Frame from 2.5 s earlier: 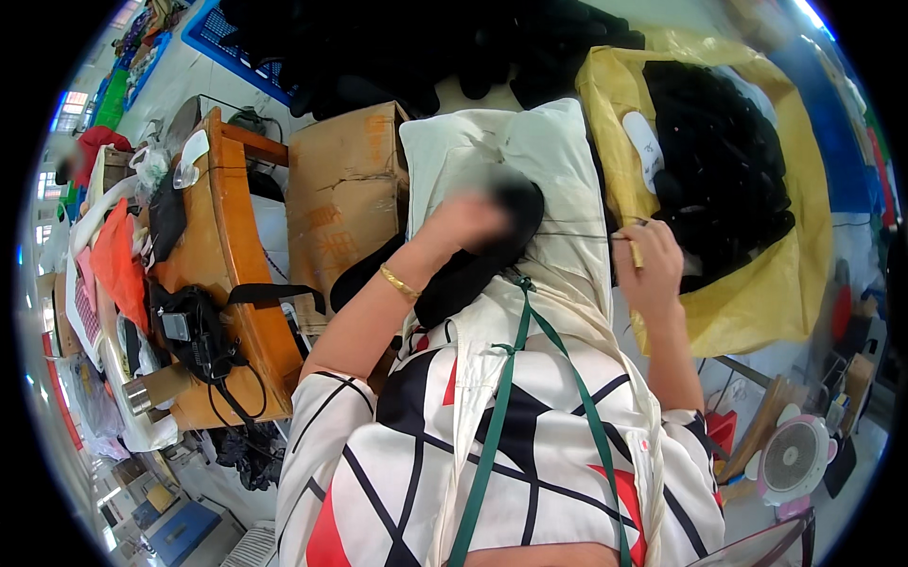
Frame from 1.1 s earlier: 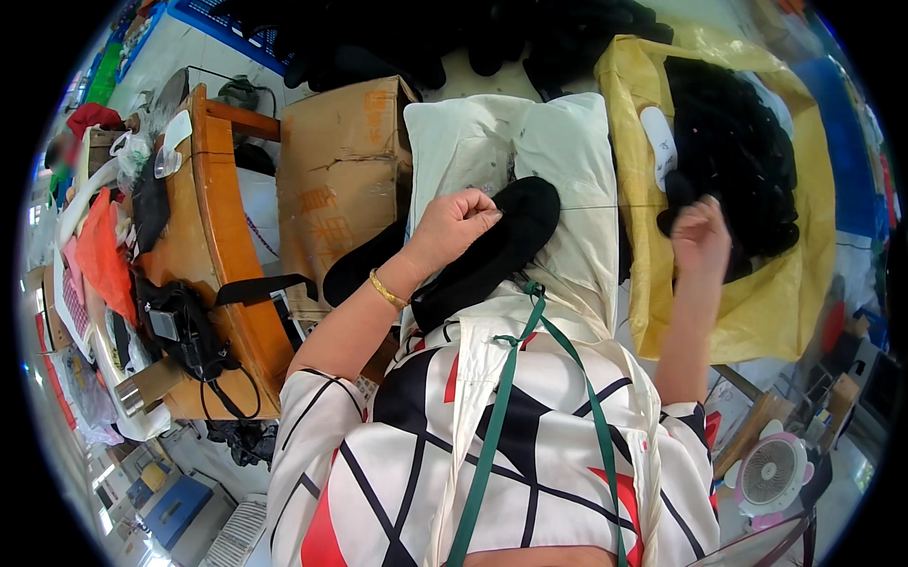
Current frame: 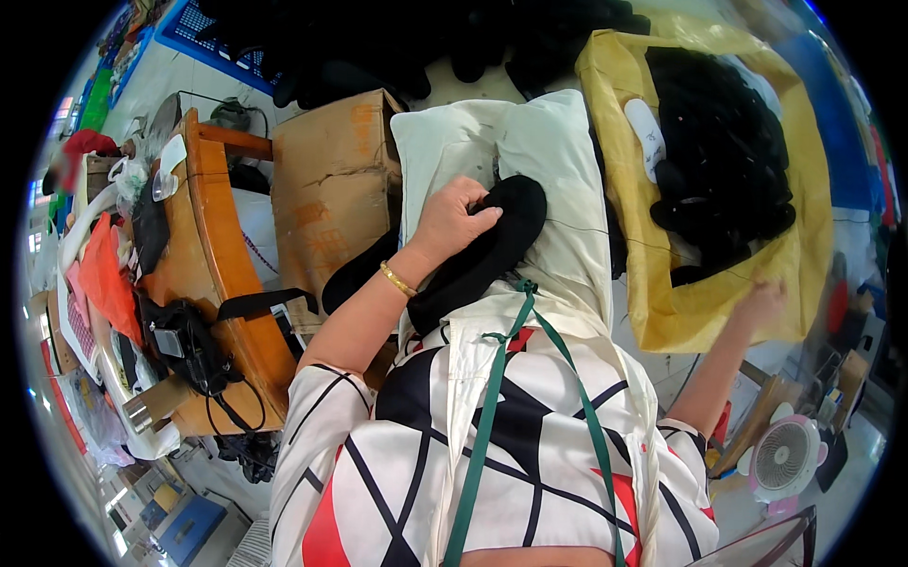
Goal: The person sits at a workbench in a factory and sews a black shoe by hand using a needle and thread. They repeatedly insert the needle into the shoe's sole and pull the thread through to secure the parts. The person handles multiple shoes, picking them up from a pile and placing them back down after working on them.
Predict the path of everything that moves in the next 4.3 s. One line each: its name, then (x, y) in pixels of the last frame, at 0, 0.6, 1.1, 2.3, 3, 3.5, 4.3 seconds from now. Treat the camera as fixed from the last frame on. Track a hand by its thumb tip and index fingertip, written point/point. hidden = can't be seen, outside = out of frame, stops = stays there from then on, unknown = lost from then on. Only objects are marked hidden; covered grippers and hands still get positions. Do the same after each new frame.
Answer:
sewing needle with black thread: (759, 283) (503, 240) (495, 211) (733, 221) (839, 226) (659, 178) (497, 171)
metal thread snips: hidden hidden hidden hidden hidden (513, 280) (541, 271)
left hand: (496, 213)/(485, 206) (505, 227)/(495, 238) (483, 226)/(479, 230) (493, 228)/(487, 226) (506, 216)/(500, 219) (496, 204)/(490, 202) (492, 195)/(491, 197)
right hand: (772, 277)/(774, 273) (506, 260)/(510, 254) (515, 220)/(511, 216) (753, 221)/(749, 232) (860, 239)/(852, 255) (665, 183)/(660, 181) (540, 279)/(545, 260)

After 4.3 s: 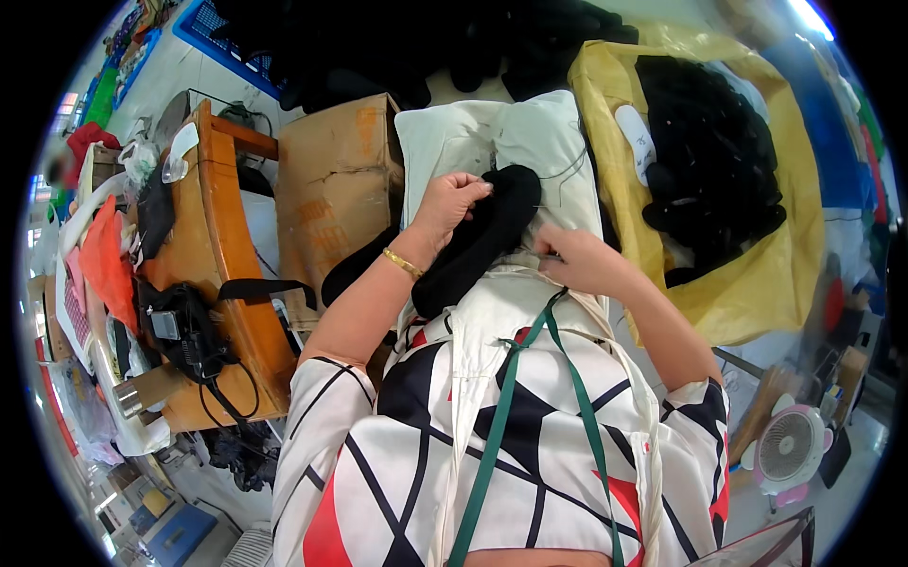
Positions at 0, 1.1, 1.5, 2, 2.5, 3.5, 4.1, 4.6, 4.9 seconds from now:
black cloth shoe: (480, 238) (475, 237) (481, 240) (485, 228) (453, 194) (450, 198) (720, 85) hidden hidden
small black fabric bow: hidden hidden hidden hidden hidden hidden hidden (502, 193) (489, 173)
sewing needle with black thread: (492, 164) (489, 173) (541, 209) (677, 225) (609, 190) (491, 191) (667, 163) (565, 192) (550, 197)
metal thread snips: (536, 249) (497, 222) (551, 268) stops
left hand: (488, 187)/(487, 189) (485, 188)/(485, 194) (494, 226)/(490, 230) (492, 224)/(486, 222) (473, 225)/(454, 232) (466, 236)/(456, 228) (435, 195)/(419, 190) (502, 195)/(491, 185) (490, 168)/(483, 173)
right hand: (535, 263)/(539, 246) (505, 229)/(516, 215) (544, 221)/(549, 213) (695, 217)/(691, 220) (615, 190)/(611, 185) (487, 206)/(498, 203) (685, 153)/(670, 147) (569, 188)/(562, 194) (548, 201)/(549, 201)

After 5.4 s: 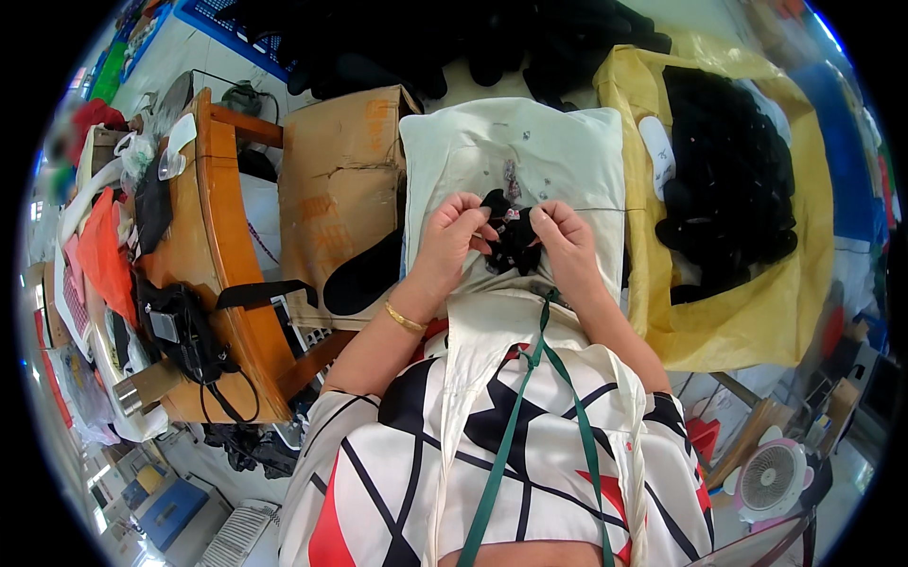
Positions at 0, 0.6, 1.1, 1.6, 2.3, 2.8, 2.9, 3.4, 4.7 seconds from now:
small black fabric bow: (509, 215) (502, 224) (501, 247) (494, 263) (503, 301) (503, 308) stops
sewing needle with black thread: (532, 210) (526, 223) (508, 247) (533, 237) (508, 292) stops
left hand: (483, 207)/(481, 205) (428, 176)/(413, 164) (495, 255)/(492, 245) (488, 274)/(492, 259) (490, 304)/(498, 287) (492, 311)/(500, 296) stops
right hand: (536, 212)/(528, 218) (522, 231)/(519, 235) (515, 254)/(517, 247) (532, 256)/(533, 248) (535, 302)/(522, 296) (523, 306)/(512, 299) (522, 306)/(512, 300) (517, 311)/(513, 309) (517, 305)/(509, 300)

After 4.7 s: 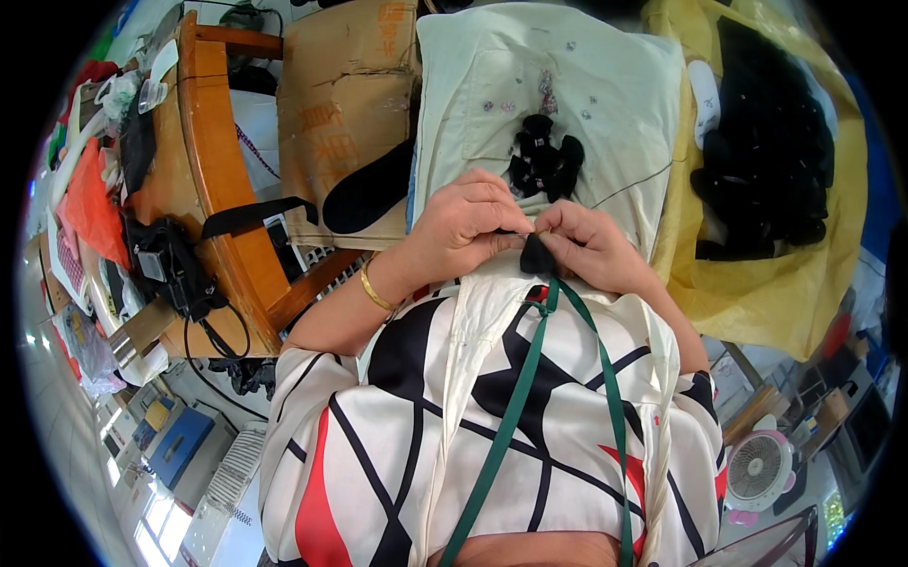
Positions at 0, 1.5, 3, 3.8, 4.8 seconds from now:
black cloth shoe: (369, 190) (369, 190) (347, 118) (482, 133) (469, 138)
small black fabric bow: (531, 242) (492, 180) (551, 125) (568, 72) hidden
sewing needle with black thread: (536, 227) (844, 323) (581, 136) (598, 96) (781, 241)
left hand: (516, 243)/(527, 228) (497, 190)/(496, 179) (367, 106)/(352, 140) (506, 147)/(509, 141) (488, 114)/(493, 110)
right hand: (544, 238)/(535, 231) (850, 323)/(844, 335) (569, 129)/(558, 141) (577, 89)/(567, 87) (794, 252)/(791, 239)

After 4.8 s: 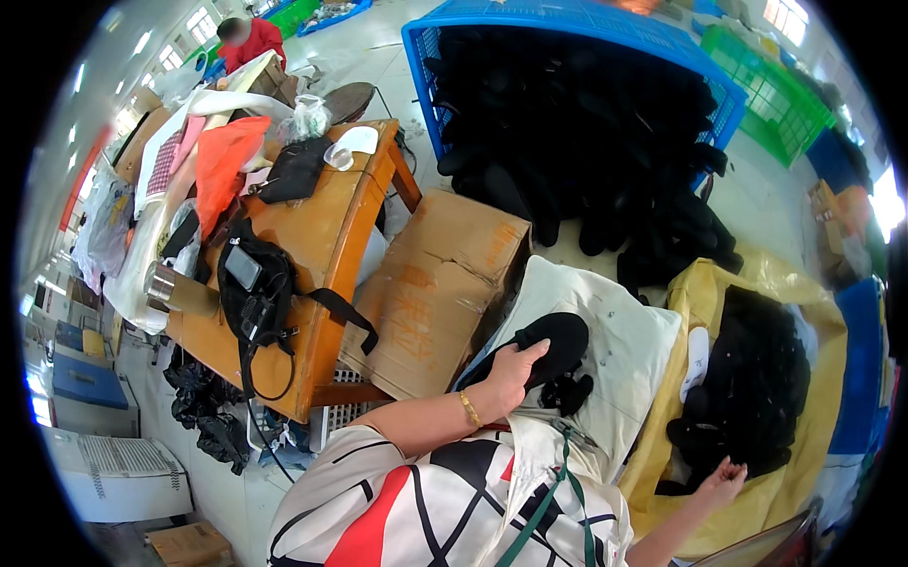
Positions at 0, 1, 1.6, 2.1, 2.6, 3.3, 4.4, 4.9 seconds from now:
black cloth shoe: (528, 354) (541, 357) (542, 357) (541, 359) (541, 357) (540, 361) (593, 354) (580, 350)
small black fabric bow: hidden (547, 375) (548, 375) (544, 377) (544, 376) (542, 368) (580, 376) (558, 378)
sewing needle with black thread: (735, 465) (560, 362) (559, 364) (557, 364) (555, 363) (560, 352) (754, 478) (768, 478)
left hand: (547, 343)/(549, 342) (553, 352)/(553, 351) (554, 354)/(556, 351) (550, 355)/(553, 352) (550, 354)/(551, 353) (559, 372)/(565, 362) (583, 380)/(589, 364) (571, 386)/(561, 375)
right hand: (745, 471)/(744, 462) (567, 377)/(566, 371) (566, 378)/(564, 373) (562, 374)/(560, 372) (561, 377)/(559, 370) (573, 361)/(576, 355) (771, 478)/(767, 478) (776, 473)/(773, 474)

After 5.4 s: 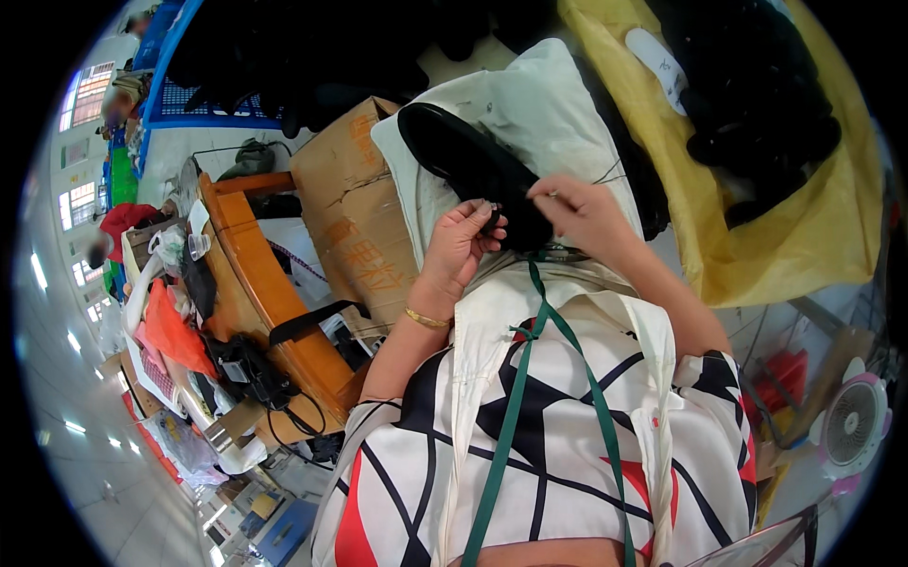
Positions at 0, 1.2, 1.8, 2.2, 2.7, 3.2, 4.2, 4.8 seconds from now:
small black fabric bow: (494, 214) (496, 215) (516, 214) (516, 210) (518, 210) (512, 211) (479, 219) (490, 251)
sewing needle with black thread: (529, 196) (506, 208) (524, 213) (526, 212) (525, 215) (514, 218) (480, 215) (592, 183)
left hand: (484, 205)/(492, 207) (484, 207)/(492, 207) (501, 217)/(502, 208) (512, 218)/(513, 211) (514, 217)/(514, 214) (513, 221)/(515, 218) (488, 227)/(486, 216) (490, 259)/(486, 246)
right hand: (547, 197)/(541, 191) (525, 213)/(518, 206) (529, 219)/(540, 219) (528, 218)/(530, 219) (527, 218)/(530, 218) (517, 231)/(508, 200) (489, 214)/(492, 209) (601, 141)/(586, 154)

